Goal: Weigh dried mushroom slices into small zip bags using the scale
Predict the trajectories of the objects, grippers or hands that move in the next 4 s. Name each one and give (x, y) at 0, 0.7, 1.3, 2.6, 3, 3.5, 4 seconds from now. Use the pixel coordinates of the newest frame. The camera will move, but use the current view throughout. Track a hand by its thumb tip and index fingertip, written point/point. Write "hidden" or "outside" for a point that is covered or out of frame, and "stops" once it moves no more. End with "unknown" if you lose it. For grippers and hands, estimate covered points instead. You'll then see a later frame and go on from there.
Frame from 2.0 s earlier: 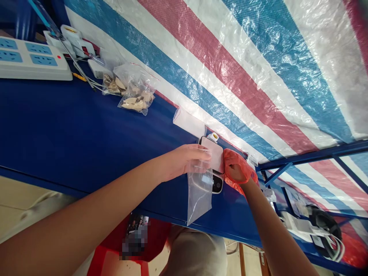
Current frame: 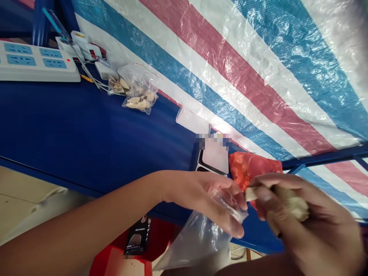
small clear zip bag: (201, 232) (206, 234) (205, 229) (221, 158) stops
handful of dried mushroom slices: (285, 203) (240, 183) (241, 181) (220, 150) stops
pale dark-edged mushroom slice: hidden hidden hidden hidden hidden (261, 179) (242, 153)
left hand: (247, 253)/(248, 216) (246, 246)/(242, 221) (249, 235)/(241, 219) (236, 251)/(231, 246) (220, 245)/(210, 242) (223, 245)/(212, 240) (217, 241)/(212, 237)
right hand: (248, 189)/(249, 181) (229, 174)/(228, 174) (229, 175)/(225, 175) (261, 172)/(256, 176) (256, 181)/(249, 173) (256, 179)/(252, 172) (236, 155)/(238, 151)

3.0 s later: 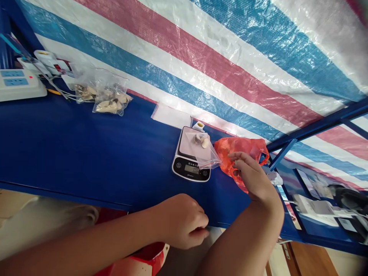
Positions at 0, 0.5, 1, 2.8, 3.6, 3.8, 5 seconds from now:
pale dark-edged mushroom slice: hidden (239, 161) (214, 137) (181, 164) (205, 149) stops
right hand: (234, 163)/(230, 157) (232, 160)/(231, 156) (208, 140)/(211, 136) (187, 168)/(181, 167) (222, 147)/(224, 147) (219, 148)/(221, 148) (202, 153)/(206, 150)

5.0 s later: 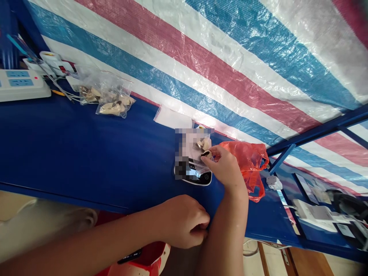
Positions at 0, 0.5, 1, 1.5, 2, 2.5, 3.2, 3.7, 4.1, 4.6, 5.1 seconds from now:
red plastic bag: (247, 163) (247, 163) (247, 163) (247, 163) (247, 163) (247, 163) (247, 163) (242, 163) (238, 160) (243, 161) (253, 164)
pale dark-edged mushroom slice: (206, 154) (231, 165) (218, 167) (211, 152) hidden hidden hidden hidden hidden (204, 148) (204, 148)
left hand: (201, 235)/(193, 232) (203, 172)/(199, 171) (202, 162)/(202, 165) (204, 154)/(203, 158) (204, 156)/(202, 157) (207, 220)/(198, 222) (206, 239)/(198, 238) (213, 243)/(214, 235) (212, 240)/(214, 233) (213, 239)/(212, 234) (213, 237)/(212, 236)
right hand: (204, 157)/(207, 153) (227, 166)/(231, 163) (221, 173)/(220, 172) (218, 154)/(218, 152) (218, 159)/(207, 155) (262, 159)/(271, 178) (292, 158)/(304, 171) (252, 165)/(260, 170) (261, 155)/(256, 156) unknown

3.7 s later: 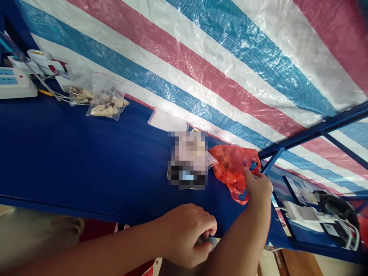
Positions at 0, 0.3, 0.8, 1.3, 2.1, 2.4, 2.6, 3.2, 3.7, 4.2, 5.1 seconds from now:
red plastic bag: (235, 166) (231, 163) (235, 165) (243, 167) stops
dark mushroom slice: hidden hidden hidden hidden (201, 141) (205, 145) (205, 145) (205, 145) (205, 145) (205, 145) (223, 164)
left hand: (206, 249)/(207, 240) (205, 246)/(207, 239) (207, 245)/(205, 240) (207, 243)/(205, 242) (198, 234)/(201, 230) (199, 234)/(199, 230) (199, 234)/(199, 231) (199, 232)/(199, 230) (198, 233)/(199, 231) (198, 232)/(199, 231) (202, 208)/(200, 210)
right hand: (245, 168)/(252, 173) (252, 159)/(248, 159) unknown

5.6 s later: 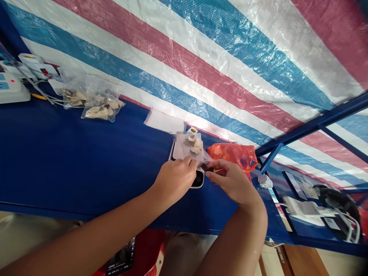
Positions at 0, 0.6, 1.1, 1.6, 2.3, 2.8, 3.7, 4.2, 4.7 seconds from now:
small clear zip bag: (193, 150) (190, 147) (181, 143) (187, 148) (188, 148) (188, 148) (195, 142) (190, 147) (190, 147)
handful of dried mushroom slices: (194, 143) (190, 139) (180, 139) (183, 144) (184, 145) (184, 145) (189, 138) (186, 145) (186, 145)
dark mushroom slice: (206, 166) (192, 152) hidden hidden hidden hidden hidden hidden hidden
left hand: (191, 168)/(188, 173) (190, 162)/(187, 168) (190, 162)/(191, 164) (173, 147)/(174, 150) (150, 120)/(149, 116) (145, 114)/(144, 111) (152, 121)/(151, 118) (154, 121)/(152, 119) (148, 119)/(127, 133)
right hand: (207, 172)/(206, 169) (197, 158)/(197, 160) (193, 153)/(192, 156) (200, 147)/(200, 148) (225, 147)/(225, 156) (212, 146)/(217, 153) (216, 140)/(218, 142) (222, 146)/(225, 150) (229, 148)/(242, 167)

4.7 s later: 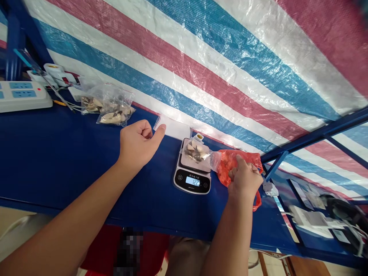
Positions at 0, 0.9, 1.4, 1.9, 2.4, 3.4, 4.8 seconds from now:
small clear zip bag: (201, 154) (201, 154) (200, 154) (117, 119) (85, 109) stops
small clear zip bag: hidden hidden hidden hidden hidden (197, 264) (164, 228)
handful of dried mushroom slices: (196, 152) (196, 152) (196, 152) (115, 125) (81, 113) stops
left hand: (162, 127)/(143, 140) (167, 133)/(167, 150) (172, 144)/(159, 165) (182, 174)/(172, 183) (177, 170)/(181, 175) (187, 163)/(194, 191) (195, 210)/(211, 200)
right hand: (237, 155)/(249, 175) (231, 154)/(230, 161) (218, 152)/(222, 156) (128, 92)/(121, 86) (99, 60)/(95, 55) (194, 231)/(208, 247) (197, 195)/(186, 199)

